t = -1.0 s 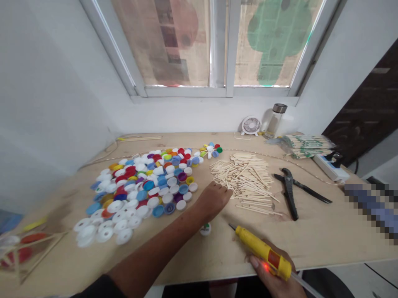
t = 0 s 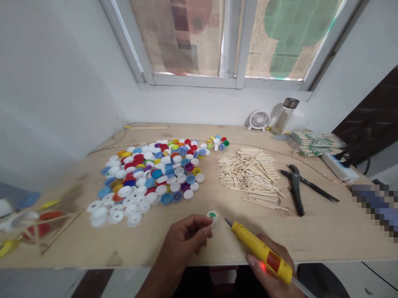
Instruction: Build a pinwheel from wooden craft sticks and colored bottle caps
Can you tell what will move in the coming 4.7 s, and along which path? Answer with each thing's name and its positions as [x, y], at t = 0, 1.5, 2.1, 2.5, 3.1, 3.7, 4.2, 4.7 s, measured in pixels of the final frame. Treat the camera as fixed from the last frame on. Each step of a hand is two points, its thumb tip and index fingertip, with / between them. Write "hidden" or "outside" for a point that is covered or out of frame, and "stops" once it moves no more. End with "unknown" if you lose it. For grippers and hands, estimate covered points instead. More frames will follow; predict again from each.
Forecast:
yellow hot glue gun: [261, 251] [253, 258] [252, 260] [274, 249] [310, 202] [309, 207] stops
short wooden stick: [210, 227] [213, 230] [214, 228] [212, 229] [213, 240] [220, 240] [230, 215] [218, 214]
left hand: [211, 228]/[211, 225] [215, 233]/[215, 231] [215, 233]/[214, 230] [214, 233]/[212, 231] [217, 242]/[212, 242] [218, 242]/[215, 245] [199, 235]/[202, 229] [208, 222]/[211, 211]
right hand: [249, 260]/[255, 258] [243, 260]/[255, 271] [241, 262]/[254, 270] [266, 250]/[270, 253] [312, 208]/[306, 199] [233, 250]/[226, 246] [225, 218]/[227, 225] [223, 213]/[221, 218]

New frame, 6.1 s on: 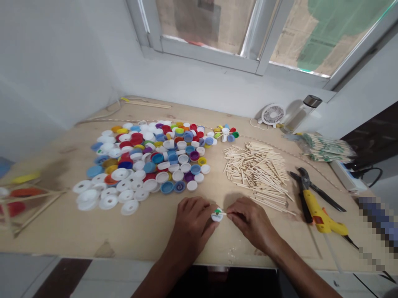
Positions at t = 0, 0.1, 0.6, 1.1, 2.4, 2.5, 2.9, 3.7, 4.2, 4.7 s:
short wooden stick: [225, 214] [225, 214] [225, 214] [225, 214] [229, 214] [229, 214] [228, 214] [228, 210] [223, 208] [221, 200]
left hand: [214, 219]/[220, 211] [214, 219]/[220, 211] [214, 220]/[220, 212] [214, 219]/[220, 212] [214, 234]/[222, 216] [214, 234]/[222, 216] [213, 234]/[221, 216] [203, 231]/[211, 212] [209, 225]/[214, 217] [210, 219]/[214, 210]
right hand: [230, 215]/[226, 219] [229, 214]/[226, 218] [229, 213]/[226, 220] [229, 214]/[226, 218] [238, 226]/[229, 217] [237, 225]/[228, 217] [236, 225]/[227, 218] [248, 245]/[238, 234] [230, 229]/[224, 224] [226, 218]/[223, 215]

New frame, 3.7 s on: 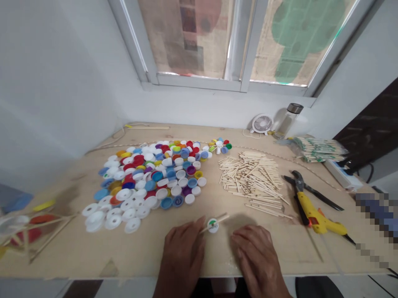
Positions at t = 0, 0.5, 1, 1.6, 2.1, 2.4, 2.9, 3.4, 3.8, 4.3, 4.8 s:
short wooden stick: [221, 218] [218, 217] [216, 209] stops
short wooden stick: hidden hidden hidden hidden hidden hidden hidden [221, 237] [221, 241] [195, 232] [197, 225]
short wooden stick: hidden hidden hidden hidden hidden hidden [234, 190] [223, 231] [225, 233] [266, 203] [276, 199]
left hand: [200, 241]/[206, 222] [207, 235]/[211, 227] [207, 230]/[212, 220] [201, 229]/[206, 220] [200, 230]/[205, 222] [199, 230]/[205, 222] [198, 230]/[203, 222] [220, 258]/[224, 238] [222, 252]/[223, 237] [194, 247]/[196, 235] [196, 240]/[199, 233]
right hand: [243, 251]/[232, 240] [227, 237]/[220, 232] [223, 226]/[220, 224] [270, 214]/[267, 212] [248, 198]/[245, 201] [238, 192]/[237, 196] [241, 195]/[236, 197] [223, 243]/[221, 238] [226, 243]/[223, 236] [271, 207]/[267, 204] [276, 204]/[274, 203]

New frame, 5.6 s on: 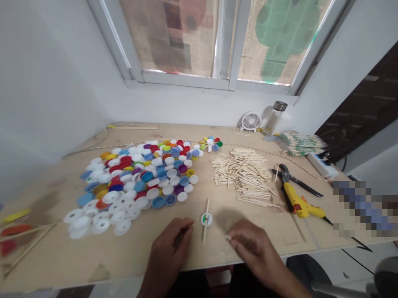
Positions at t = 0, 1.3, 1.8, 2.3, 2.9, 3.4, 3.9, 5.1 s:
short wooden stick: [190, 223] [202, 216] [203, 217] [200, 217] [201, 229] [203, 238] [200, 224] [208, 222]
short wooden stick: [228, 238] [215, 217] [214, 217] [215, 217] [215, 217] [209, 238] [198, 226] [212, 229]
left hand: [191, 230]/[194, 227] [198, 236]/[208, 231] [198, 236]/[209, 231] [195, 237]/[205, 227] [196, 237]/[202, 229] [210, 245]/[208, 240] [193, 231]/[195, 228] [202, 237]/[210, 232]
right hand: [229, 245]/[223, 247] [221, 221]/[216, 223] [220, 220]/[216, 223] [220, 220]/[216, 224] [221, 218]/[216, 221] [209, 242]/[205, 246] [313, 211]/[304, 199] unknown

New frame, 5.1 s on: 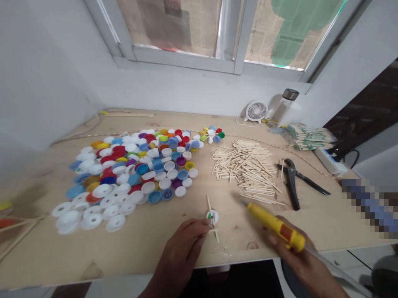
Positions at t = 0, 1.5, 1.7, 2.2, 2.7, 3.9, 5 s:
yellow hot glue gun: hidden [242, 232] [242, 233] [244, 233] [248, 238] [246, 246] [250, 241]
left hand: [202, 238]/[211, 233] [201, 240]/[212, 232] [201, 239]/[212, 232] [202, 240]/[212, 233] [200, 237]/[209, 230] [203, 228]/[205, 225] [205, 226]/[205, 223]

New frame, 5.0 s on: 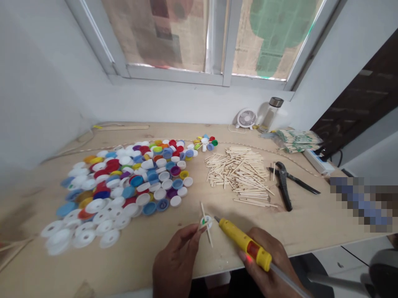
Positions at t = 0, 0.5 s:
yellow hot glue gun: [244, 243] [299, 205]
right hand: [243, 252]/[250, 260] [297, 209]/[293, 199]

